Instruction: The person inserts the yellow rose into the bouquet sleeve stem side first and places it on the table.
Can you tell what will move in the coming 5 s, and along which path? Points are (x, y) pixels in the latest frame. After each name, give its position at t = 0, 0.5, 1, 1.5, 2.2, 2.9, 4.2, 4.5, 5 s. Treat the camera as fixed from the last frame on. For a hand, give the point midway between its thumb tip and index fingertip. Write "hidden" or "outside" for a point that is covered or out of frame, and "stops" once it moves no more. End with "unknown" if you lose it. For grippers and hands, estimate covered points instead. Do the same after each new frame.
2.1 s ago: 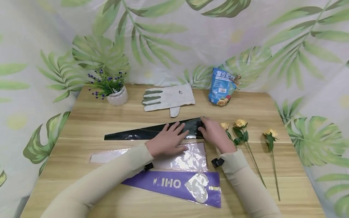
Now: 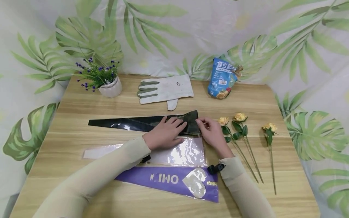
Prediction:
yellow rose: (232, 139) (232, 139) (232, 139) (228, 144) (222, 147) (240, 105) (226, 110) (222, 111) (215, 115)
left hand: (179, 132) (182, 124) (181, 123) (181, 123) (181, 123) (180, 123) (184, 120) (185, 119) (186, 116)
right hand: (189, 120) (184, 124) (225, 128) (220, 140) (213, 144) (234, 107) (223, 110) (218, 111) (212, 113)

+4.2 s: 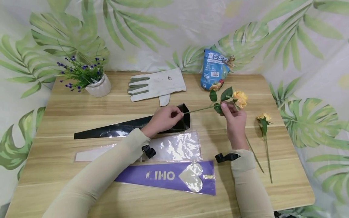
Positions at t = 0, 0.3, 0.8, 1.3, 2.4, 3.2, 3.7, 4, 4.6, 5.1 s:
pale pink bouquet sleeve: (155, 147) (155, 147) (155, 147) (155, 147) (155, 147) (155, 147) (155, 147) (155, 151) (135, 146) (135, 143)
yellow rose: (217, 105) (212, 106) (205, 110) (194, 113) (185, 115) (179, 118) (154, 117) stops
left hand: (177, 116) (178, 115) (178, 112) (180, 113) (183, 113) (176, 115) (150, 128) (158, 138) (170, 151) (180, 147)
right hand: (215, 104) (211, 105) (205, 107) (192, 113) (189, 113) (177, 117) (186, 118) (188, 131) (192, 130) (192, 134)

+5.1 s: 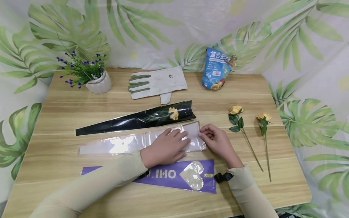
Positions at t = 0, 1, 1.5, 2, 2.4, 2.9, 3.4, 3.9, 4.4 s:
yellow rose: (242, 128) (242, 128) (242, 128) (246, 118) (240, 120) (229, 125) (221, 128) (214, 128) (203, 130)
left hand: (182, 146) (183, 134) (182, 134) (182, 134) (182, 133) (183, 133) (185, 131) (185, 129) (187, 128)
right hand: (193, 133) (185, 137) (238, 122) (237, 116) (230, 118) (224, 124) (218, 127) (214, 125) (202, 131)

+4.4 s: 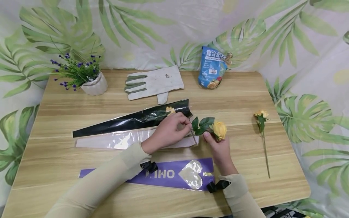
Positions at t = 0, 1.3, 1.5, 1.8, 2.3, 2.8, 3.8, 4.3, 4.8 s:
pale pink bouquet sleeve: (136, 137) (139, 132) (139, 132) (138, 134) (132, 144) (137, 139) stops
purple bouquet sleeve: (152, 175) (152, 175) (152, 175) (152, 175) (152, 175) (152, 175) (146, 164) stops
yellow rose: (200, 129) (190, 132) (187, 131) (160, 131) (157, 134) stops
left hand: (184, 127) (187, 131) (188, 130) (191, 131) (159, 147) (149, 143) (177, 172) (179, 170) (183, 170)
right hand: (199, 130) (192, 132) (192, 131) (182, 137) (185, 134) (195, 140) (200, 150) stops

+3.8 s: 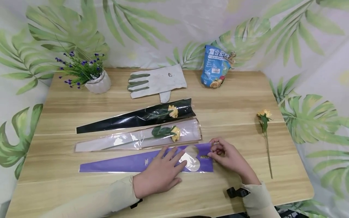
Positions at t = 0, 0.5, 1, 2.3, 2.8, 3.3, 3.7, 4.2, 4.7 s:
purple bouquet sleeve: (148, 162) (148, 162) (147, 160) (144, 160) (143, 159) (143, 159) (142, 160) (140, 163) (138, 162)
yellow rose: (265, 133) (265, 133) (265, 133) (265, 133) (254, 130) (238, 125) (243, 132) (232, 140) (224, 143)
left hand: (178, 170) (181, 169) (185, 169) (188, 159) (187, 159) (187, 159) (189, 159) (190, 155) (189, 150)

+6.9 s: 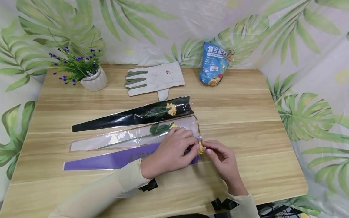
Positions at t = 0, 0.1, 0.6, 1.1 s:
yellow rose: (198, 148) (198, 150) (191, 150) (185, 152)
left hand: (191, 147) (191, 147) (191, 147) (181, 154)
right hand: (198, 147) (196, 147) (189, 154) (189, 150)

